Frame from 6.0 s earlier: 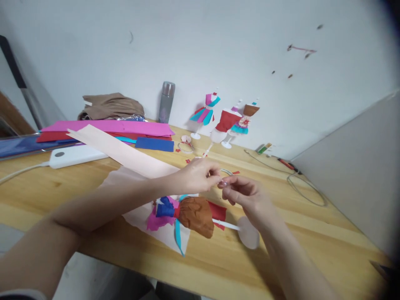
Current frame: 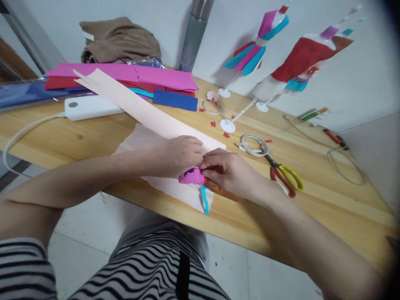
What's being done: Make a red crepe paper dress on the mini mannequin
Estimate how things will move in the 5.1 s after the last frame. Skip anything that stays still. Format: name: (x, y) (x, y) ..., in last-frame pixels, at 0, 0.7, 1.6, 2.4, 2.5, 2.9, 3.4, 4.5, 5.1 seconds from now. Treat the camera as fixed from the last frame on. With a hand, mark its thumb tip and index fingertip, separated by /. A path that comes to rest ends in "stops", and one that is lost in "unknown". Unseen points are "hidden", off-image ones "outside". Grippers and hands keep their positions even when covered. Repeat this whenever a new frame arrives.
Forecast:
left hand: (193, 162)/(187, 170) (188, 167)/(180, 176) (192, 181)/(187, 183) (188, 187)/(192, 179) (187, 186)/(190, 179) (180, 180)/(186, 165) (183, 171)/(200, 159) (187, 182)/(197, 181) (182, 183)/(191, 182)
right hand: (205, 171)/(201, 178) (201, 169)/(200, 175) (203, 170)/(199, 174) (200, 171)/(196, 174) (199, 172)/(194, 174) (200, 170)/(195, 173) (201, 172)/(202, 181) (208, 186)/(203, 190) (205, 179)/(201, 182)

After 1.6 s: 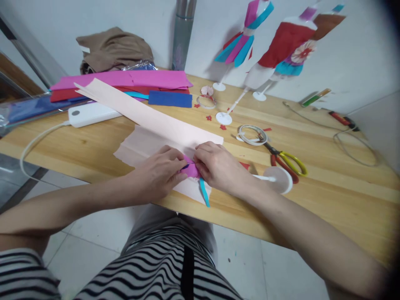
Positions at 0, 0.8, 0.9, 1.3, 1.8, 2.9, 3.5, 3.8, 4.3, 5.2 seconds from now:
left hand: (186, 172)/(184, 175) (183, 178)/(187, 171) (182, 177)/(186, 171) (174, 172)/(180, 158) (177, 163)/(192, 150) (182, 174)/(192, 172) (179, 175)/(187, 174) (176, 177)/(189, 172) (175, 180)/(188, 173) (180, 179)/(196, 179)
right hand: (199, 162)/(196, 166) (196, 164)/(192, 167) (196, 164)/(191, 167) (196, 163)/(192, 166) (197, 164)/(198, 173) (203, 176)/(198, 180) (200, 170)/(197, 173) (199, 167)/(198, 173) (201, 169)/(198, 167) (200, 169)/(198, 168)

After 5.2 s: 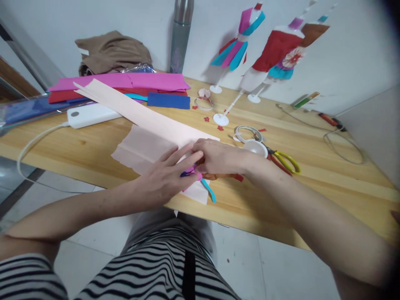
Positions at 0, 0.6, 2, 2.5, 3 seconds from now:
mini mannequin with magenta top and brown skirt: (199, 174) (196, 173) (237, 127) (269, 98) (277, 102)
left hand: (180, 178)/(196, 178) (171, 175)/(188, 176) (171, 120)/(177, 117) (197, 126)/(206, 129) (225, 110)/(228, 103)
right hand: (199, 169)/(198, 168) (199, 169)/(196, 165) (237, 144)/(233, 144) (226, 138)/(223, 140) (228, 140)/(224, 140)

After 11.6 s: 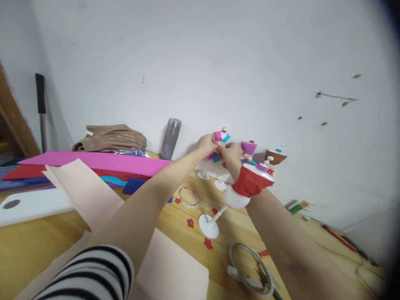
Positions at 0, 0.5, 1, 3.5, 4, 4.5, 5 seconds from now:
left hand: (219, 146)/(216, 146) (221, 147)/(217, 147) (218, 147)/(215, 146) (217, 147)/(217, 148) (207, 146)/(208, 142) (189, 160)/(189, 164) (178, 231)/(157, 238)

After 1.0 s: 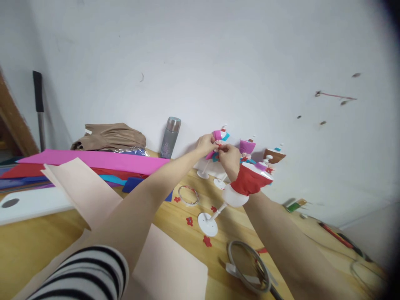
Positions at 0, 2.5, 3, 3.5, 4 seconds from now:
left hand: (217, 146)/(214, 145) (217, 146)/(216, 147) (206, 145)/(207, 141) (188, 159)/(188, 163) (177, 229)/(156, 236)

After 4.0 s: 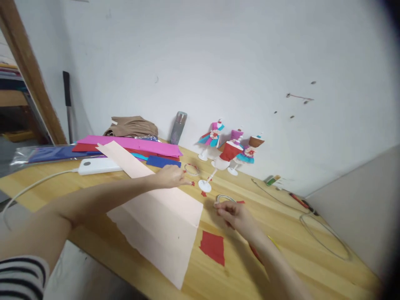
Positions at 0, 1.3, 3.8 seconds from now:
mini mannequin with magenta top and brown skirt: (235, 137) (235, 137) (228, 142)
left hand: (187, 181)/(176, 183) (177, 207)/(171, 205) unknown
right hand: (216, 211)/(216, 211) (201, 151)/(203, 151) (223, 134)/(223, 126)

